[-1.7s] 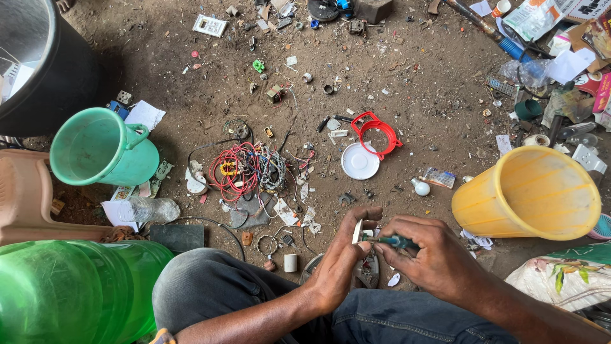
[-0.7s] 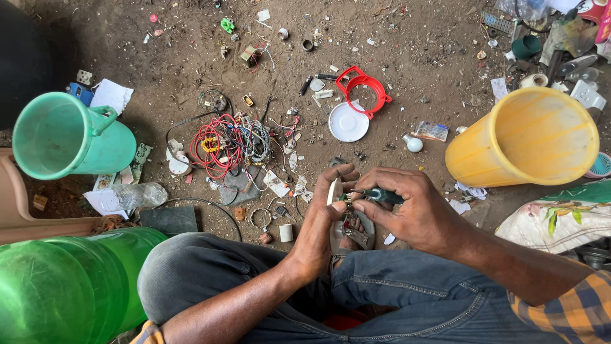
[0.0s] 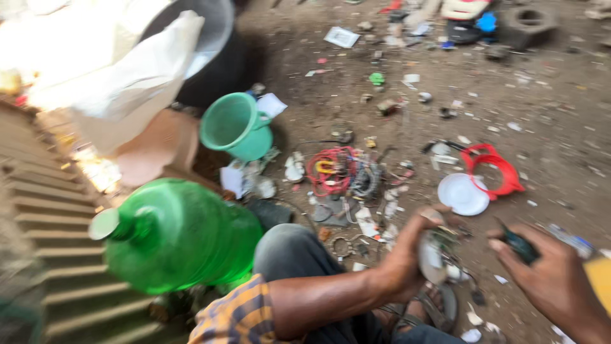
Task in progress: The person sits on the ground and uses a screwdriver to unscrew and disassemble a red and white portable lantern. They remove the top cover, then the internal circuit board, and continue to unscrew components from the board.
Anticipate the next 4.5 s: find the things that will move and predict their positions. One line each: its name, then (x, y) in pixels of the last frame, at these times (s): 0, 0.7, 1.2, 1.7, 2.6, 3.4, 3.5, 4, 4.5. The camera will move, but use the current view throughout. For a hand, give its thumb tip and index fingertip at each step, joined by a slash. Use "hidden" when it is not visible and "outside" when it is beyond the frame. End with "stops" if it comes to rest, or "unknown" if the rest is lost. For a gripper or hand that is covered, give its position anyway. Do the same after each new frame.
white round plate with green circuit board: (432, 256) (453, 257) (432, 239) (428, 241) (436, 232) (435, 233) (434, 232) (438, 235) (433, 231)
teal-handled screwdriver: (516, 243) (503, 244) (507, 273) (504, 274) (490, 271) (489, 270) (494, 271) (490, 270) (486, 266)
left hand: (430, 221)/(451, 218) (437, 216)/(485, 223) (427, 203)/(451, 210) (430, 217)/(451, 213) (436, 234)/(453, 219) (439, 237)/(448, 222) (436, 237)/(445, 224) (440, 242)/(451, 223) (433, 236)/(445, 222)
right hand: (490, 245)/(496, 238) (476, 248)/(477, 235) (505, 292)/(502, 262) (504, 291)/(494, 261) (498, 289)/(501, 265) (503, 293)/(502, 266) (509, 293)/(507, 266) (501, 288)/(502, 260) (502, 289)/(505, 261)

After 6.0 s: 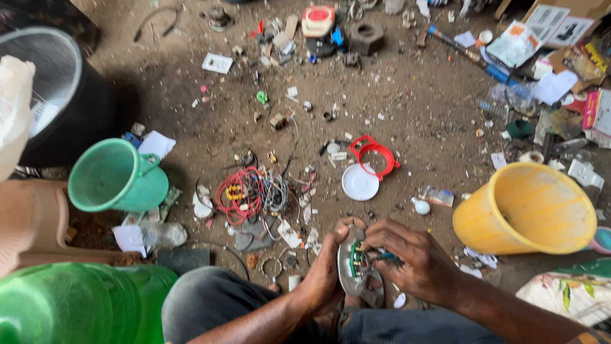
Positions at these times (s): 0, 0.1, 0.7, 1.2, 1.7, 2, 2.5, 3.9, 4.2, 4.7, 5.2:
white round plate with green circuit board: (352, 260) (351, 260) (344, 256) (345, 260) (345, 254) (334, 246) (331, 244) (337, 243) (334, 240) (339, 235) (342, 232)
teal-handled screwdriver: (387, 256) (383, 257) (389, 255) (380, 253) (396, 250) (405, 247) (395, 253) (397, 250) (398, 251) (394, 243) (397, 245)
left hand: (339, 228)/(362, 227) (340, 228)/(362, 227) (333, 230)/(354, 222) (333, 237)/(358, 207) (331, 225)/(365, 214) (317, 229)/(350, 203) (324, 237)/(348, 207) (345, 263)/(351, 216) (340, 261)/(350, 213) (347, 254)/(355, 212) (347, 248)/(354, 208)
right hand: (374, 265)/(369, 247) (375, 267)/(369, 250) (378, 263)/(372, 243) (363, 261)/(354, 241) (377, 255)/(364, 233) (407, 263)/(385, 217) (402, 273)/(389, 243) (406, 267)/(395, 239) (406, 270)/(399, 241) (411, 266)/(404, 238) (409, 263)/(404, 235)

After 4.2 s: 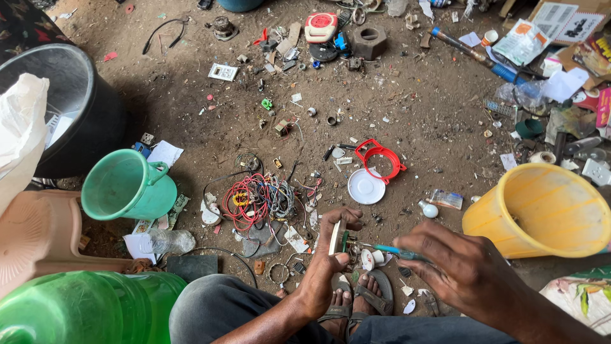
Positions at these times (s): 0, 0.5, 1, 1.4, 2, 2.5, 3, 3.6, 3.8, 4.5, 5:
white round plate with green circuit board: (338, 243) (342, 237) (345, 235) (345, 235) (348, 236) (360, 265) (373, 250) (331, 241) (333, 243) (330, 248) (320, 237)
teal-handled screwdriver: (401, 252) (398, 245) (401, 246) (403, 247) (404, 237) (395, 255) (414, 231) (383, 235) (381, 241) (374, 242) (382, 250)
left hand: (344, 264)/(353, 216) (350, 256)/(358, 214) (350, 251)/(357, 211) (350, 253)/(360, 213) (353, 250)/(362, 216) (358, 249)/(372, 230) (370, 233)/(383, 219) (324, 227)/(341, 208) (326, 224)/(341, 208) (324, 228)/(343, 213) (314, 225)/(334, 200)
right hand: (410, 271)/(403, 243) (415, 267)/(407, 240) (413, 264)/(407, 237) (422, 266)/(401, 233) (409, 255)/(406, 233) (384, 264)/(382, 247) (400, 233)/(398, 221) (377, 247)/(375, 224) (366, 251)/(366, 233) (376, 262)/(362, 233) (384, 267)/(377, 243)

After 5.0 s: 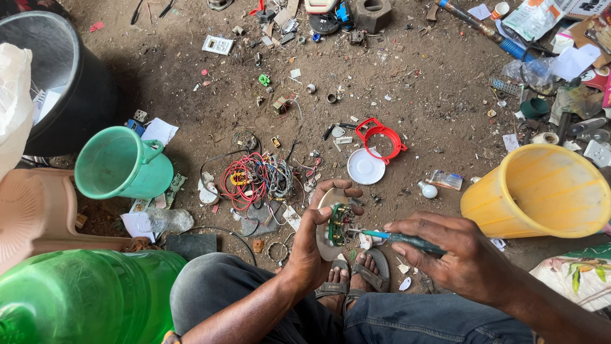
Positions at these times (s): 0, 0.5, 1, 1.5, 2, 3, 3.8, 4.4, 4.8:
white round plate with green circuit board: (333, 225) (336, 227) (337, 216) (343, 222) (342, 217) (343, 219) (354, 245) (353, 245) (346, 238)
teal-handled screwdriver: (397, 238) (397, 237) (402, 245) (399, 242) (400, 239) (401, 236) (383, 240) (381, 241) (378, 240)
left hand: (327, 213)/(347, 186) (334, 217)/(349, 190) (343, 232)/(349, 193) (349, 230)/(357, 199) (348, 229)/(354, 198) (349, 228)/(357, 201) (351, 224)/(362, 210) (348, 223)/(361, 211) (334, 216)/(354, 201)
right hand: (399, 255)/(392, 230) (402, 256)/(393, 228) (403, 258)/(394, 237) (413, 261)/(397, 230) (410, 255)/(403, 229) (421, 254)/(400, 222) (374, 252)/(374, 232) stops

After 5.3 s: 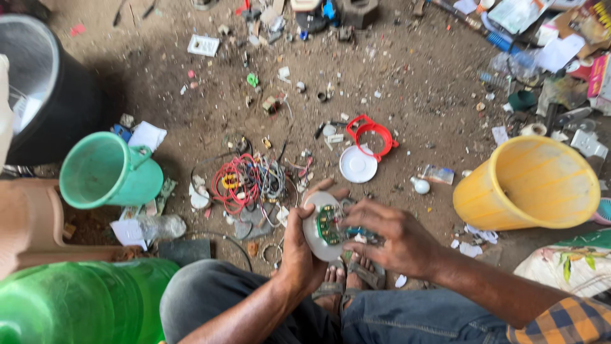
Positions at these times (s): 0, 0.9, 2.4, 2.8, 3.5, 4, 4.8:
white round plate with green circuit board: (324, 226) (300, 210) (317, 242) (319, 238) (322, 241) (324, 239) (327, 236)
teal-handled screwdriver: (361, 231) (385, 204) (391, 232) (392, 232) (383, 233) (390, 231) (395, 231)
left hand: (307, 206)/(330, 182) (273, 198)/(300, 162) (310, 227)/(329, 210) (325, 237)/(333, 211) (326, 242)/(334, 212) (330, 242)/(339, 213) (334, 250)/(342, 215)
right hand: (349, 250)/(344, 225) (368, 212)/(372, 198) (400, 248)/(386, 221) (398, 247)/(385, 223) (404, 251)/(382, 228) (399, 251)/(389, 222) (402, 232)/(390, 225)

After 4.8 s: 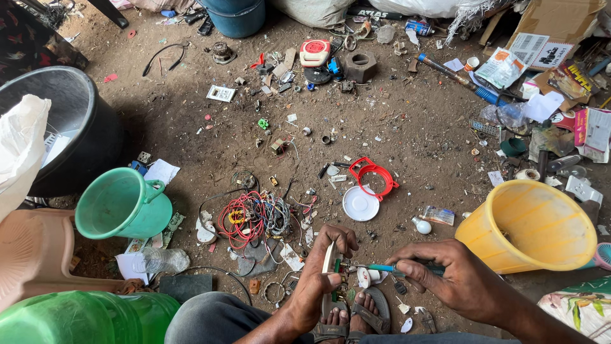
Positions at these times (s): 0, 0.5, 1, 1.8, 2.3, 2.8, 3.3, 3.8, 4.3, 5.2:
left hand: (337, 282)/(345, 250) (336, 282)/(344, 250) (340, 292)/(348, 254) (341, 294)/(347, 254) (340, 286)/(348, 254) (340, 288)/(350, 252) (340, 286)/(350, 249) (342, 290)/(352, 253) (344, 295)/(352, 253) (342, 297)/(351, 254)
right hand: (402, 270)/(391, 264) (397, 280)/(393, 266) (401, 282)/(392, 270) (397, 293)/(387, 273) (399, 293)/(386, 264) (402, 295)/(384, 260) (401, 290)/(398, 265) (400, 282)/(396, 267) (398, 283)/(398, 272) (402, 290)/(389, 269)

